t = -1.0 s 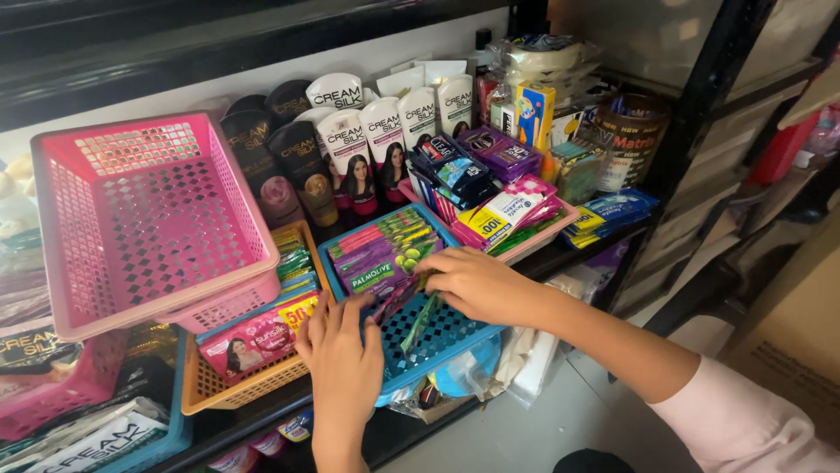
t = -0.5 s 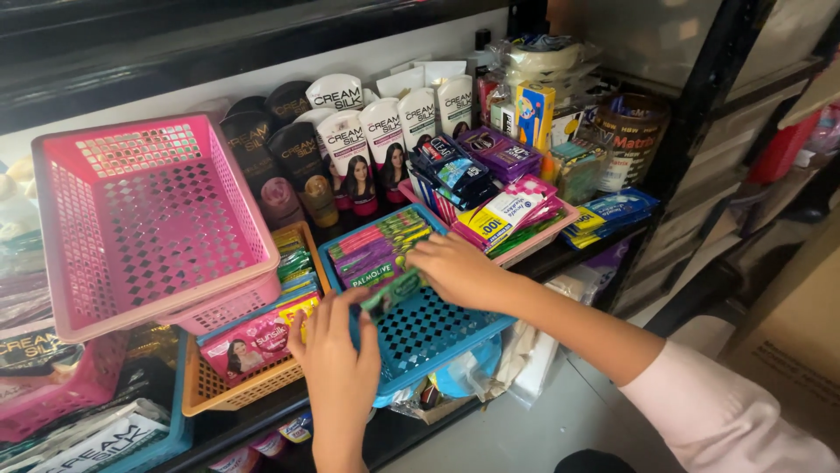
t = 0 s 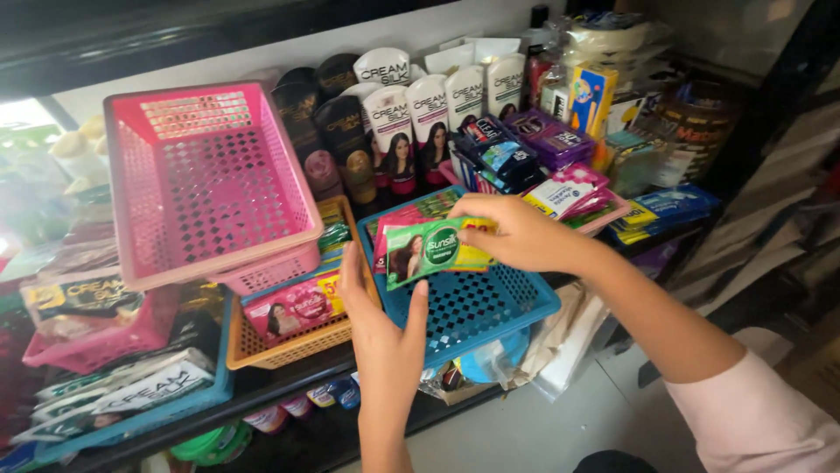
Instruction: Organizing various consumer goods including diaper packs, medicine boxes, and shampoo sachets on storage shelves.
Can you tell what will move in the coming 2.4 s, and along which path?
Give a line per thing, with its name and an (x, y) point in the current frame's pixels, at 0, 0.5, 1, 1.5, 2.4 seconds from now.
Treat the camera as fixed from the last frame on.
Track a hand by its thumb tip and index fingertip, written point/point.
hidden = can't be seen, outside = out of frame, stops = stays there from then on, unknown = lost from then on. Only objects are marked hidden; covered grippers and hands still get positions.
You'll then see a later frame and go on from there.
green Sunsilk shampoo sachet: (436, 250) (411, 212) (315, 292) hidden hidden
pink Sunsilk shampoo sachet: (391, 236) (258, 314) (148, 365) (286, 306) (413, 257)
empty pink plastic basket stack: (210, 184) (210, 184) (210, 184) (222, 193) (364, 146)
left hand: (416, 285)/(363, 248) (231, 341)/(196, 348) (111, 401)/(70, 422) (252, 327)/(235, 323) (364, 294)/(350, 285)
right hand: (458, 237)/(453, 224) (434, 210)/(424, 201) (328, 276)/(320, 266) (328, 270)/(303, 244) (464, 293)/(445, 275)

